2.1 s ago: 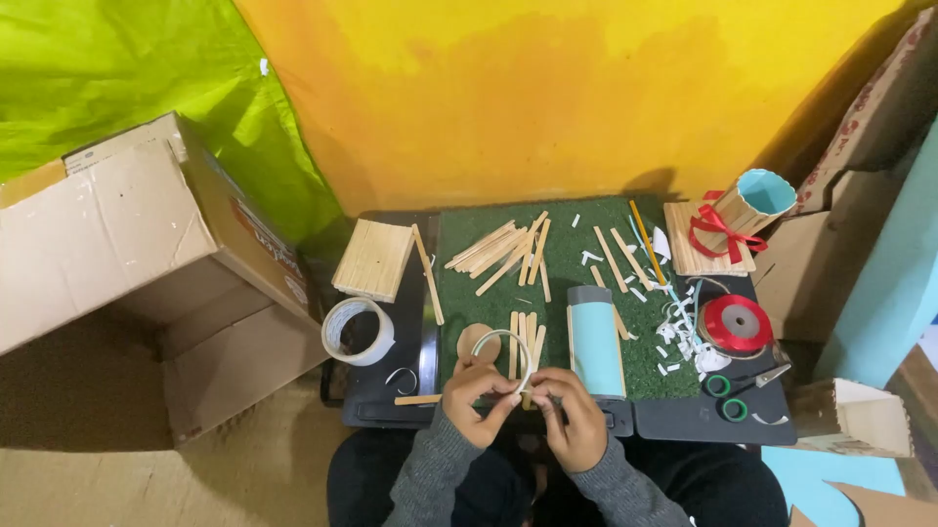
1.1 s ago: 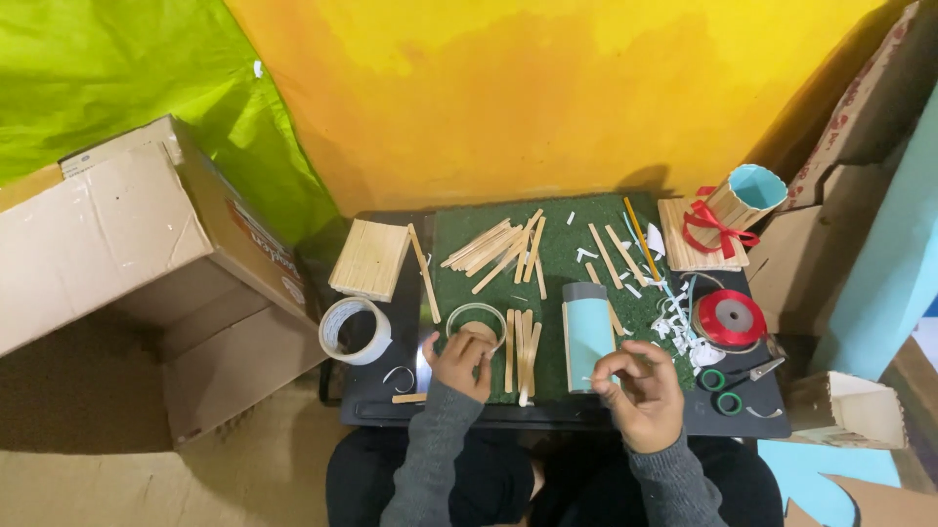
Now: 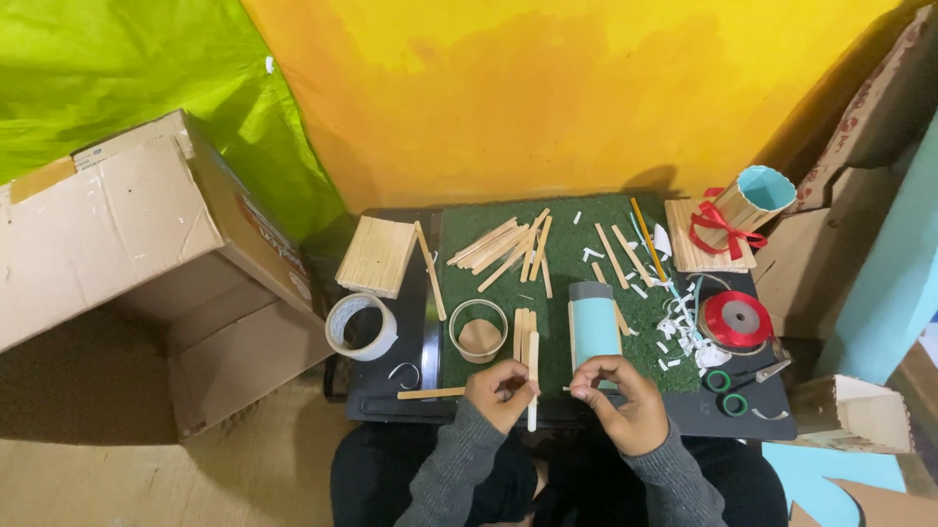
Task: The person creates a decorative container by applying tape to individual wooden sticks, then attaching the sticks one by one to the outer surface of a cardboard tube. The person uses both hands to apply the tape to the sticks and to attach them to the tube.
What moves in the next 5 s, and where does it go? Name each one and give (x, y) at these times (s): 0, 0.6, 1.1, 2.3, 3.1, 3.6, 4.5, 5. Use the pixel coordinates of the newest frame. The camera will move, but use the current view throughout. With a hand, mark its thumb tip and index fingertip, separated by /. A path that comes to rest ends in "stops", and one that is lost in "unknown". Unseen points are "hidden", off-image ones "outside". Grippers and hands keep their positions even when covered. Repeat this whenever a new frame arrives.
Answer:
wooden craft stick: (533, 381) (555, 395) (556, 395) (566, 470) outside outside (565, 517) (568, 521)
left hand: (531, 390)/(531, 385) (545, 410)/(558, 398) (544, 412)/(560, 399) (548, 477)/(565, 459) outside/(577, 515) (553, 519)/(573, 492) (553, 521)/(572, 493) (553, 526)/(569, 498)
right hand: (577, 392)/(583, 372) (575, 392)/(580, 379) (578, 390)/(591, 381) (583, 447)/(615, 452) (597, 474)/(593, 464) (587, 497)/(584, 477) (591, 484)/(591, 473) (582, 493)/(581, 480)

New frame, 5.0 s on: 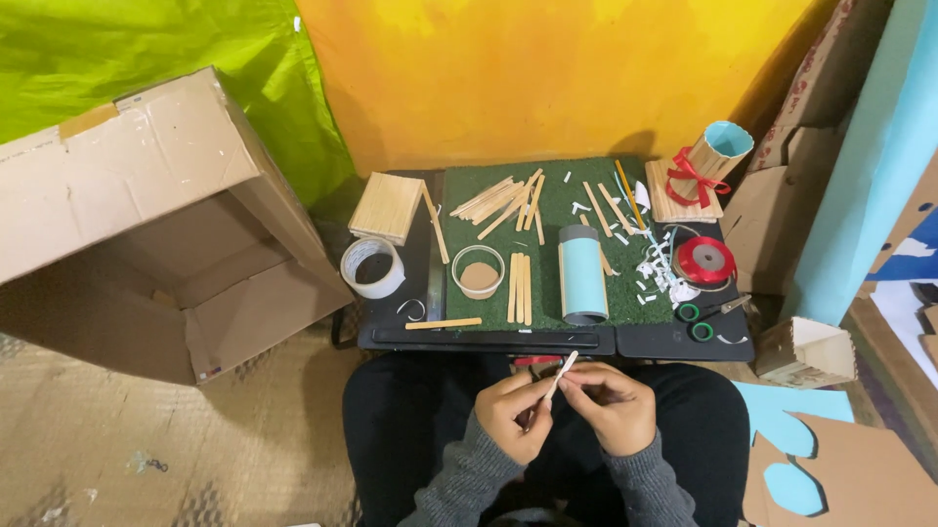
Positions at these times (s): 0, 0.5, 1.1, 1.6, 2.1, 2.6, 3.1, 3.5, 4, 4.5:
left hand: (543, 408)/(556, 384) (543, 408)/(559, 383) (541, 404)/(557, 377) (544, 404)/(563, 371) (542, 403)/(556, 376) (539, 394)/(551, 367) (541, 397)/(553, 363) (548, 396)/(557, 367) (543, 390)/(551, 366) (543, 383)/(544, 366)
right hand: (566, 391)/(566, 380) (566, 389)/(573, 384) (565, 385)/(566, 372) (571, 387)/(571, 376) (565, 386)/(564, 376) (567, 377)/(568, 366) (563, 376)/(564, 366) (574, 369)/(565, 366) (603, 350)/(605, 335) (639, 299)/(650, 304)

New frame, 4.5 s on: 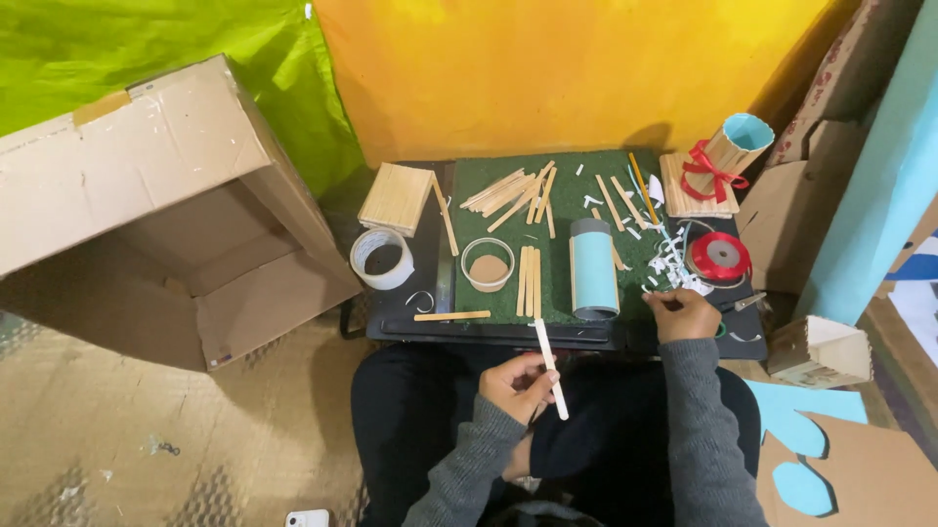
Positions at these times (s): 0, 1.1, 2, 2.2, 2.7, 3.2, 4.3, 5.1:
wooden craft stick: (551, 369) (514, 367) (516, 372) (521, 379) (514, 368) (521, 357) (616, 333) (634, 301)
left hand: (552, 381)/(553, 363) (539, 376)/(530, 373) (538, 375)/(531, 377) (542, 382)/(536, 382) (536, 375)/(525, 373) (529, 366)/(530, 354) (561, 332)/(560, 342) (593, 295)/(552, 241)
right hand: (651, 297)/(663, 303) (557, 382)/(560, 372) (560, 389)/(563, 373) (559, 386)/(563, 376) (564, 383)/(560, 376) (660, 299)/(672, 299) (629, 325)/(614, 330) (642, 293)/(630, 299)

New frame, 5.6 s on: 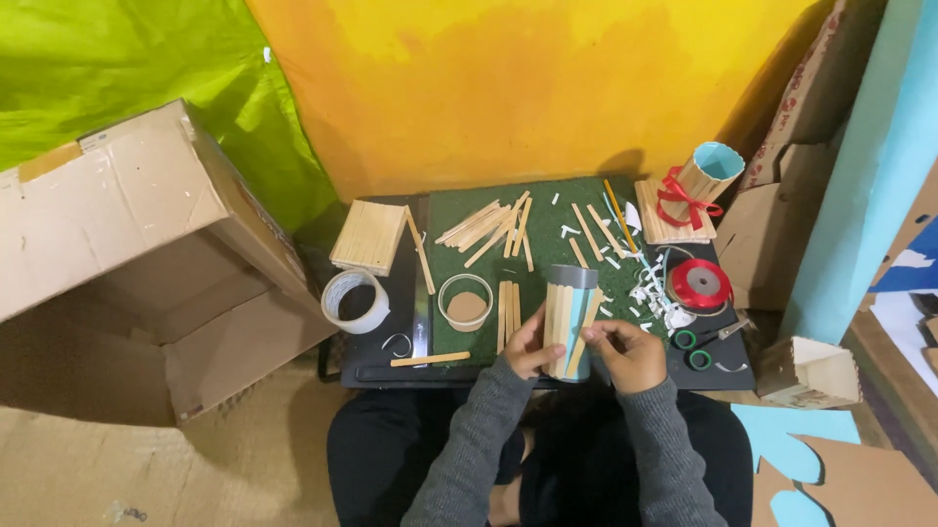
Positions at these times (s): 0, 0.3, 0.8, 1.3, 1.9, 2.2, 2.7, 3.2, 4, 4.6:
wooden craft stick: (583, 334) (581, 335) (605, 325) (628, 336) (634, 343) (597, 357) (578, 342) (558, 323) stops
blue and grey tube partly covered with sticks: (569, 322) (571, 322) (567, 322) (575, 313) (538, 307) (527, 301) (543, 304) (547, 309) stops
left hand: (565, 350)/(553, 296) (568, 351)/(553, 297) (563, 345)/(550, 297) (591, 352)/(565, 293) (572, 323)/(532, 289) (541, 308)/(519, 287) (521, 290)/(522, 283) (528, 297)/(525, 280) stops
right hand: (585, 332)/(592, 328) (581, 336)/(593, 328) (608, 323)/(610, 322) (646, 329)/(635, 331) (646, 336)/(639, 341) (607, 350)/(605, 349) (580, 339)/(585, 335) (557, 321)/(567, 317) stops

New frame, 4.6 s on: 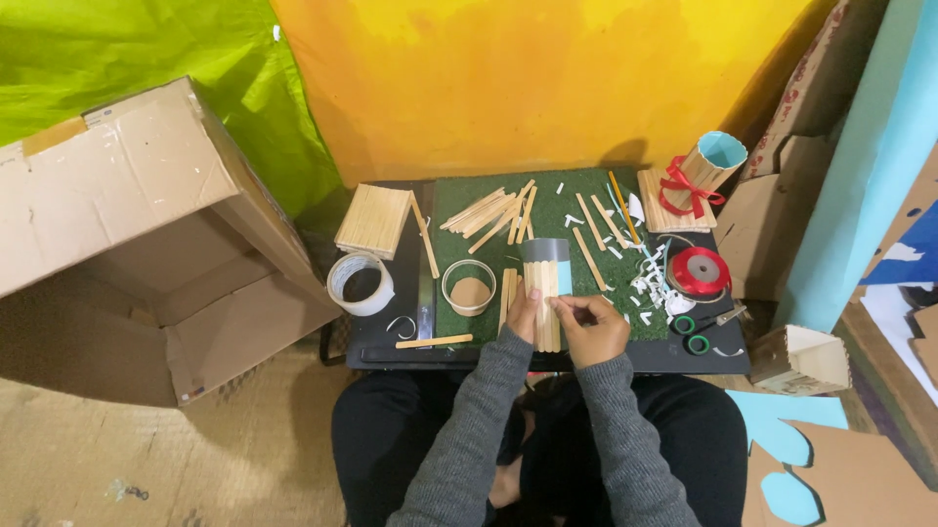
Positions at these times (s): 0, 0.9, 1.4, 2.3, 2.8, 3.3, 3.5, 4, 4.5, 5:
thin white tape roll: (469, 285) (469, 285) (469, 285) (474, 289) (482, 297) (491, 339) (489, 347) (484, 351) (483, 351) (478, 296)
wooden craft stick: (553, 306) (558, 315) (545, 299) (574, 296) stops
blue and grey tube partly covered with sticks: (548, 296) (557, 303) (545, 288) (582, 290) stops
left hand: (532, 288)/(529, 267) (544, 295)/(541, 279) (540, 276)/(523, 269) (478, 320)/(478, 308) (485, 318)/(485, 314) (512, 366)/(511, 362) (502, 378)/(506, 370) (496, 380)/(495, 373) (497, 375)/(496, 375) (490, 308)/(493, 309)
right hand: (552, 304)/(563, 301) (560, 279)/(578, 277) (544, 310)/(566, 292) (572, 305)/(613, 295) (543, 331)/(547, 312) (516, 359)/(521, 349) (515, 374)/(519, 369) (510, 378)/(513, 370) (527, 383)/(523, 382) (522, 338)/(536, 295)

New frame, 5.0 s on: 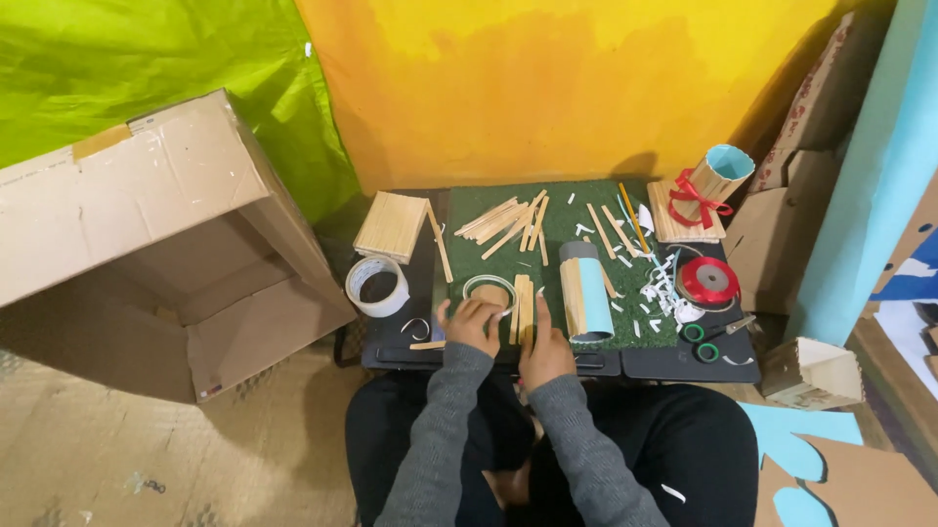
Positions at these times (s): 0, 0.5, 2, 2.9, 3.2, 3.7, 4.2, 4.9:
thin white tape roll: (488, 297) (486, 304) (486, 304) (486, 304) (486, 304) (486, 304) (483, 302) (494, 353)
wooden craft stick: (516, 310) (507, 324) (497, 388) (501, 437) (488, 408) (491, 377) (430, 352) (445, 346)
left hand: (500, 310)/(502, 311) (501, 328)/(518, 324) (514, 391)/(511, 380) (514, 433)/(514, 425) (502, 411)/(505, 400) (505, 389)/(508, 376) (435, 358)/(446, 363) (489, 383)/(471, 395)
right hand: (530, 340)/(545, 298) (510, 360)/(548, 325) (548, 396)/(544, 391) (560, 430)/(596, 414) (559, 422)/(577, 411) (522, 415)/(529, 391) (501, 320)/(496, 314) (530, 365)/(507, 353)

